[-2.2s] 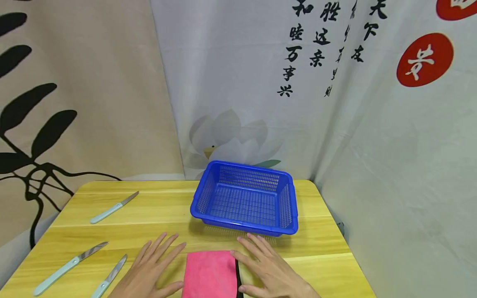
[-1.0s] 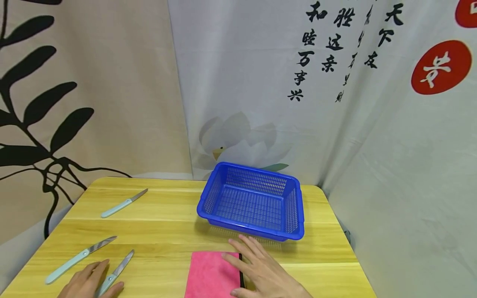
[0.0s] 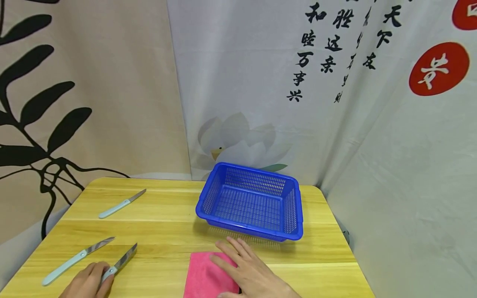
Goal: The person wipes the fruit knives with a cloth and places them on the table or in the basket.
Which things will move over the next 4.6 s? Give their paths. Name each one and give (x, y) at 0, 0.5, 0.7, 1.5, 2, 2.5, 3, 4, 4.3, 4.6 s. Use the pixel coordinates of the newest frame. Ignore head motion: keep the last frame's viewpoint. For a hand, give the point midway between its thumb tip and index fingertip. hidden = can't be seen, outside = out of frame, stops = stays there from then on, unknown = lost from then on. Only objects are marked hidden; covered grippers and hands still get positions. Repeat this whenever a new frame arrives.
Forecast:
fruit knife with light blue handle: (113, 271) (128, 247) (134, 243) (162, 233) (175, 230) (190, 222) (205, 214) (221, 217) stops
pink cloth: (211, 276) (211, 276) (211, 276) (207, 275) (205, 277) (219, 266) (243, 228) (241, 208) (248, 201) (260, 192)
left hand: (109, 271) (125, 248) (131, 244) (160, 234) (173, 232) (189, 223) (203, 215) (217, 216) stops
right hand: (210, 274) (204, 281) (201, 281) (196, 283) (201, 279) (214, 266) (236, 230) (236, 212) (244, 206) (255, 198)

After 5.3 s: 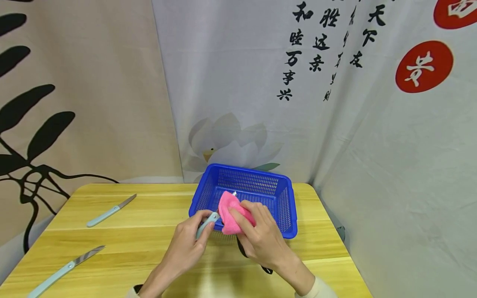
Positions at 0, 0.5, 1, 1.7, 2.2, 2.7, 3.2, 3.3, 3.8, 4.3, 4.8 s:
pink cloth: (233, 213) (224, 220) (235, 208) (245, 205) (224, 221) (232, 212) (248, 200) (251, 198) (228, 219) (225, 221) (238, 208)
right hand: (230, 217) (221, 223) (231, 212) (241, 209) (221, 224) (230, 216) (244, 204) (247, 202) (227, 221) (223, 223) (235, 211)

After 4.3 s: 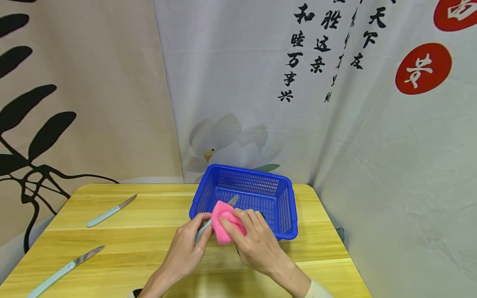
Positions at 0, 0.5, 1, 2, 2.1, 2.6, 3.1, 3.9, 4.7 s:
pink cloth: (226, 222) (239, 209) (252, 197) (228, 221) (231, 218) (246, 205) (261, 198) (241, 212) (231, 216)
right hand: (224, 224) (236, 212) (248, 202) (226, 224) (229, 221) (243, 208) (258, 202) (238, 216) (231, 221)

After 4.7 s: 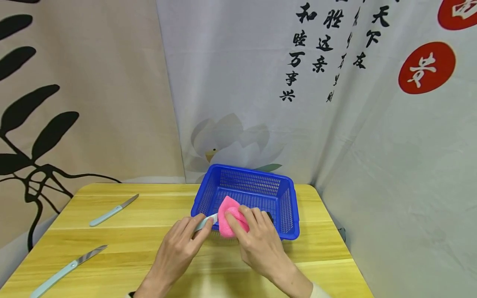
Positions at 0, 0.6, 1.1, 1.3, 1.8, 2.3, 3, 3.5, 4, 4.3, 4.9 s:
pink cloth: (232, 217) (256, 206) (235, 212) (225, 218) (228, 217) (240, 212) (251, 206) (226, 220) (231, 217) (239, 213) (258, 206)
right hand: (232, 222) (254, 211) (235, 216) (226, 221) (230, 221) (240, 216) (249, 211) (227, 223) (233, 221) (239, 217) (256, 211)

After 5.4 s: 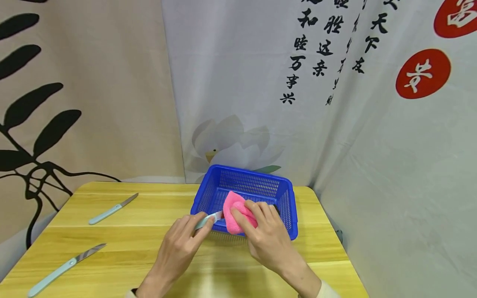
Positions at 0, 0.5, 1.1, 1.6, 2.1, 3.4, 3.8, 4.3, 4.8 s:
fruit knife with light blue handle: (210, 218) (210, 220) (212, 219) (210, 217) (212, 214) (216, 214) (215, 215) (215, 204) (228, 195)
pink cloth: (237, 213) (227, 219) (238, 212) (252, 206) (247, 205) (239, 208) (251, 206) (274, 211) (278, 218)
left hand: (204, 222) (206, 224) (205, 223) (204, 221) (207, 219) (210, 218) (210, 218) (210, 208) (223, 196)
right hand: (238, 216) (228, 221) (237, 215) (251, 211) (246, 209) (239, 212) (250, 210) (271, 216) (276, 223)

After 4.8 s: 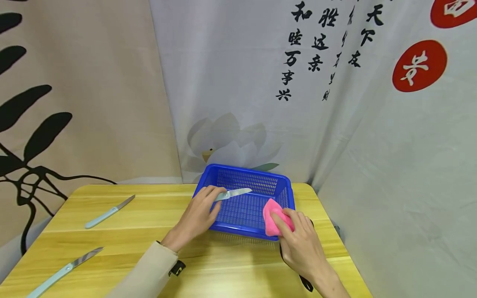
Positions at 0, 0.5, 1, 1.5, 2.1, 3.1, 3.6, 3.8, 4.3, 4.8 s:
fruit knife with light blue handle: (224, 195) (228, 215) (228, 215) (228, 215) (228, 215) (228, 215) (228, 215) (228, 215) (228, 215) hidden
fruit knife with light blue handle: (66, 270) (66, 270) (66, 270) (66, 270) (66, 270) hidden hidden (85, 254) (136, 221) (184, 212)
pink cloth: (276, 218) (275, 220) (266, 224) (245, 230) (233, 235) (230, 238) (231, 238) (232, 237) (233, 226) (228, 211)
left hand: (220, 196) (227, 197) (212, 208) (158, 221) (89, 241) unknown
right hand: (273, 223) (273, 225) (264, 229) (244, 235) (230, 239) (227, 243) (228, 243) (229, 242) (231, 230) (225, 217)

